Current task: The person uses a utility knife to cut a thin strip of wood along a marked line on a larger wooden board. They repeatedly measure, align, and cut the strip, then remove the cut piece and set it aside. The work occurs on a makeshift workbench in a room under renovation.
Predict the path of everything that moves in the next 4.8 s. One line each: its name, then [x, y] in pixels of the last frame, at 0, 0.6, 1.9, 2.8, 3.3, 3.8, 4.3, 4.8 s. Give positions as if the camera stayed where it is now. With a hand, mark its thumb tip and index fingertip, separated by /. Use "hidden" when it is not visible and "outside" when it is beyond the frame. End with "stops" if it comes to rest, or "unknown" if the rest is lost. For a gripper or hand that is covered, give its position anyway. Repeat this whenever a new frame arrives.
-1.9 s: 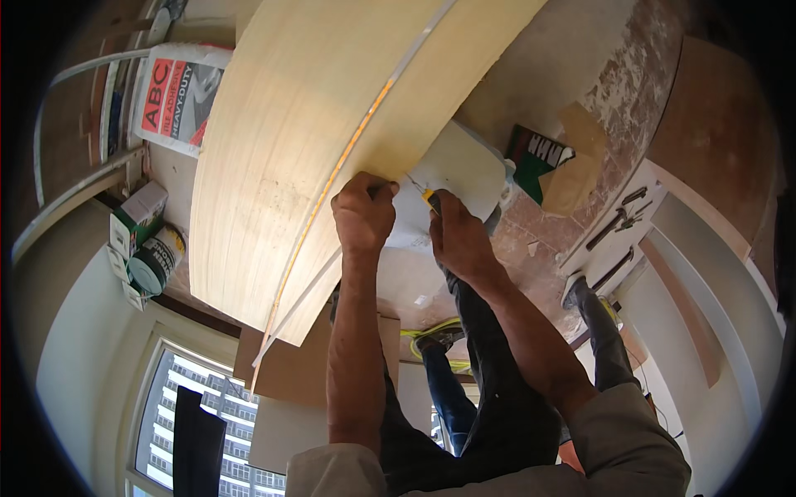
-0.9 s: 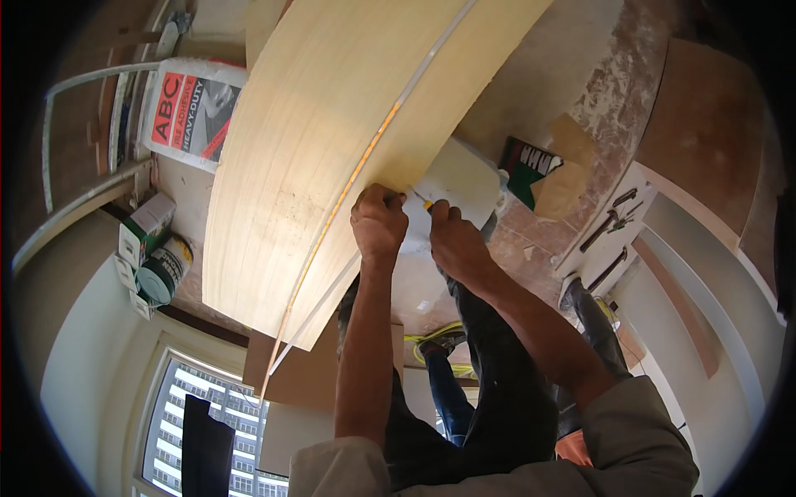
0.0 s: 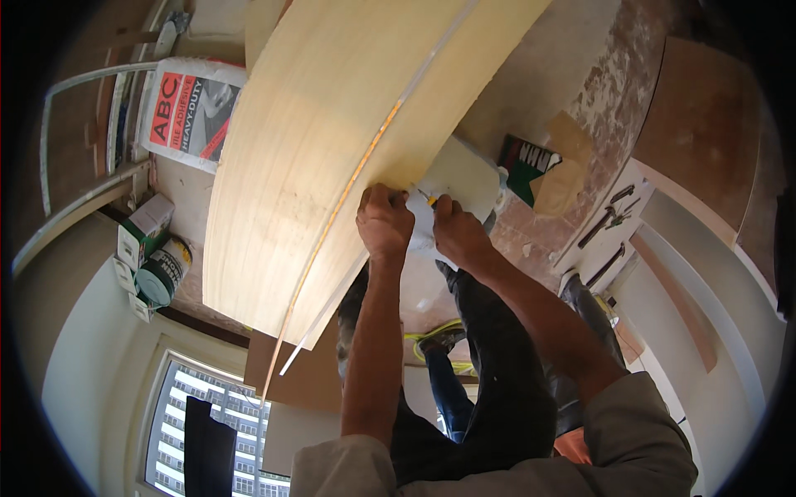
yellow utility knife: [433, 203] [435, 202] [272, 329] [281, 318] [351, 315] [381, 353] [358, 351] [258, 344]
short white edging strip: [338, 288] [385, 205] [288, 314] [298, 304] [340, 391] [375, 404] [358, 406] [280, 334]
left hand: [398, 194]/[394, 199] [392, 200]/[382, 198] [288, 311]/[286, 289] [305, 307]/[304, 299] [364, 312]/[354, 305] [388, 323]/[378, 315] [368, 327]/[362, 322] [280, 331]/[282, 326]
right hand: [440, 222]/[444, 210] [435, 219]/[445, 209] [315, 336]/[318, 305] [329, 328]/[322, 308] [393, 320]/[396, 304] [419, 363]/[404, 326] [396, 359]/[393, 333] [313, 352]/[301, 341]

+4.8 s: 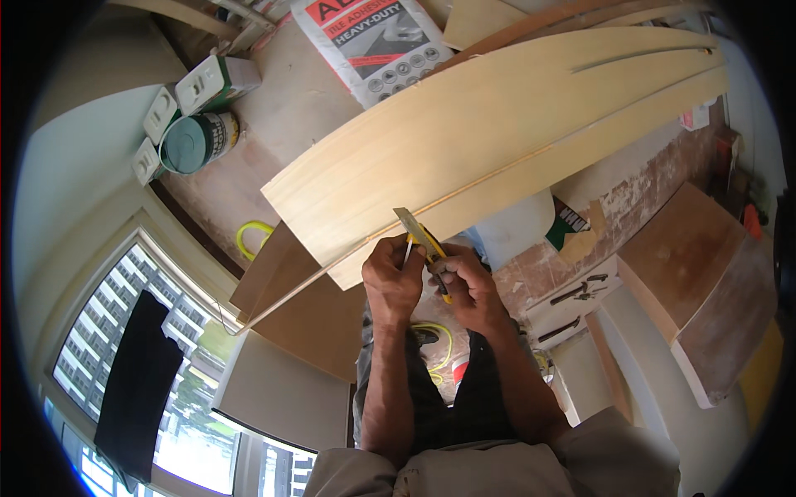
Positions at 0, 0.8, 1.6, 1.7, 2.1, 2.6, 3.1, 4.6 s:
yellow utility knife: [427, 245] [384, 230] [370, 227] [365, 214] [401, 124] stops
short white edging strip: [408, 251] [363, 243] [346, 241] [335, 244] [372, 237] [418, 289] [412, 254] [485, 173]
left hand: [419, 247]/[409, 245] [373, 234]/[365, 233] [359, 233]/[353, 235] [355, 233]/[345, 233] [381, 244]/[386, 209] [468, 254]/[473, 231] [451, 237]/[458, 222] [463, 181]/[472, 173]
right hand: [441, 278]/[438, 263] [395, 251]/[404, 223] [382, 250]/[399, 235] [381, 227]/[392, 204] [416, 145]/[428, 129] [540, 211]/[531, 212] [514, 194]/[507, 196] [531, 150]/[525, 156]

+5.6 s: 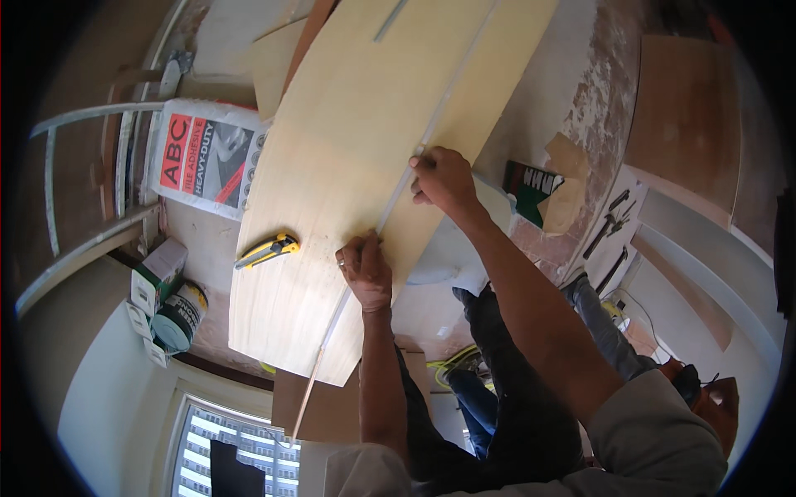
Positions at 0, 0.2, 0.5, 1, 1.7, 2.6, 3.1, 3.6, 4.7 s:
short white edging strip: [379, 226] [346, 291] [345, 295] [344, 300] [352, 295] [341, 307] [342, 305] [344, 307] [332, 327]
left hand: [373, 246]/[375, 232] [377, 242]/[375, 231] [379, 246]/[376, 233] [352, 319]/[344, 310] [349, 316]/[342, 306] [342, 321]/[341, 314] [345, 315]/[340, 312] [346, 316]/[341, 309] [335, 336]/[328, 334]
right hand: [413, 162]/[423, 177] [395, 206]/[412, 223] [387, 209]/[400, 225] [399, 196]/[409, 213] [410, 184]/[421, 202] [388, 239]/[409, 248] [369, 260]/[382, 270] [363, 280]/[374, 291] [357, 282]/[377, 286]

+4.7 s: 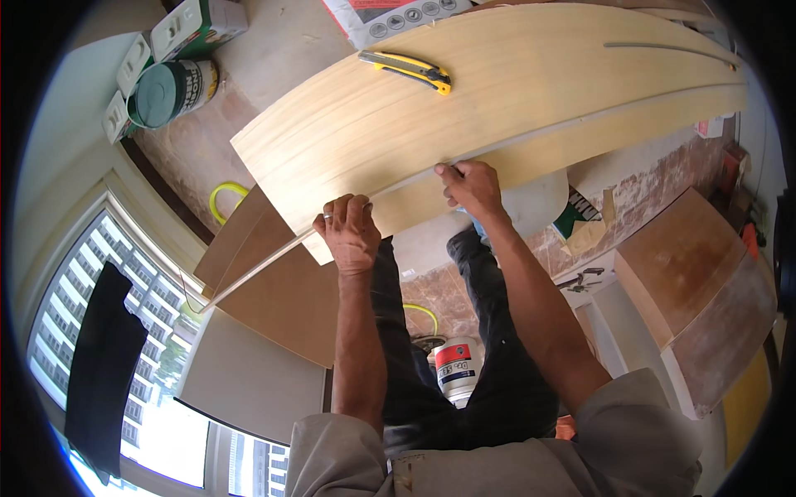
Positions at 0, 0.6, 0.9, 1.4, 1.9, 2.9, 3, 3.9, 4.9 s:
short white edging strip: [383, 191] [387, 189] [387, 190] [382, 191] [383, 187] [438, 171] [445, 167] [487, 163] [487, 163]
long thin wooden strip: [553, 127] [553, 127] [553, 127] [553, 127] [553, 127] [553, 127] [553, 127] [548, 119] [563, 77]
left hand: [368, 205]/[365, 197] [370, 201]/[367, 201] [365, 200]/[362, 201] [368, 200]/[361, 194] [359, 200]/[360, 197] [373, 190]/[377, 174] [392, 180]/[396, 163] [461, 144]/[451, 127] [501, 99]/[498, 95]
right hand: [438, 168]/[447, 185] [436, 167]/[446, 184] [424, 174]/[437, 187] [407, 179]/[412, 201] [405, 179]/[412, 199] [455, 157]/[449, 188] [453, 157]/[446, 187] [433, 277]/[430, 282] [454, 260]/[447, 267]

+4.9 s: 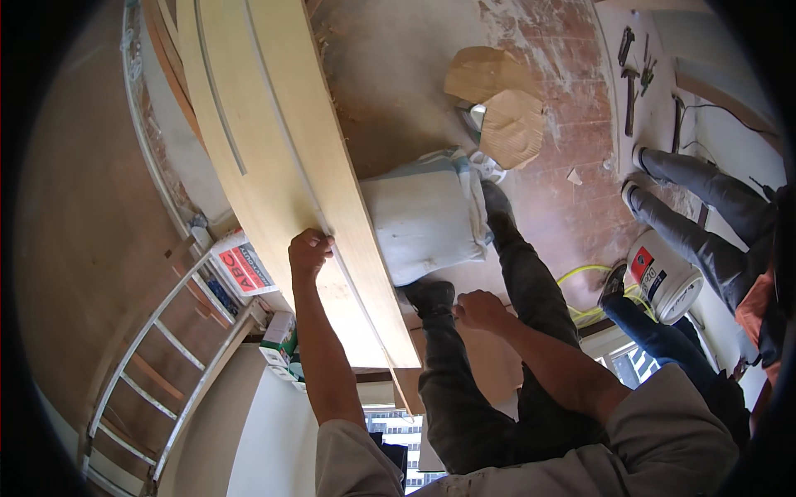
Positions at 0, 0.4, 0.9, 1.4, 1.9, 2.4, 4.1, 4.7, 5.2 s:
long thin wooden strip: [302, 174] [300, 178] [309, 152] [312, 82] [312, 82] [312, 82] [286, 236] [283, 291] [294, 303]
left hand: [330, 239]/[327, 240] [330, 236]/[326, 244] [338, 224]/[335, 230] [423, 406]/[427, 399] outside outside [427, 352]/[416, 358] [404, 341]/[397, 335] [398, 332]/[390, 331]
right hand: [454, 309]/[466, 308] [450, 305]/[461, 305] [467, 308]/[477, 306] [606, 287]/[608, 282] [642, 287]/[641, 283] [654, 141]/[655, 147] [466, 363]/[469, 355] [469, 359]/[475, 352] [467, 357]/[466, 355]

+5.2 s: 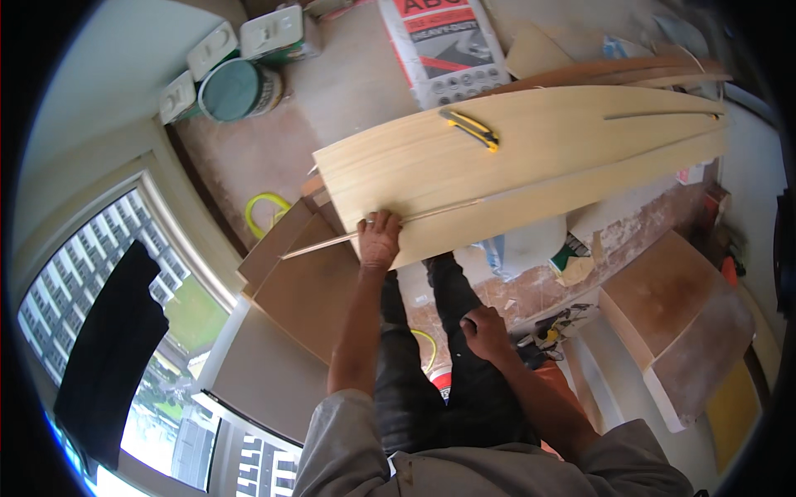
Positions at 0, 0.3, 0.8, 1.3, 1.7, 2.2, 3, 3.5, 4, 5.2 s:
long thin wooden strip: [572, 174] [560, 182] [560, 182] [632, 195] [640, 179] [661, 194] [518, 49] stops
left hand: [400, 229]/[398, 219] [394, 263]/[389, 248] [312, 337]/[303, 326] [298, 318]/[293, 313] [355, 336]/[353, 341] [412, 333]/[408, 331] [464, 287]/[459, 293] [563, 294]/[556, 292] [600, 297]/[594, 299] [720, 206]/[717, 204]
right hand: [464, 323]/[468, 320] [466, 320]/[469, 317] [501, 358]/[506, 358] [475, 383]/[475, 378] [514, 389]/[511, 384] [559, 481]/[556, 471] [600, 391]/[597, 388] [649, 345]/[647, 344] [685, 309]/[678, 308] [726, 250]/[725, 250]

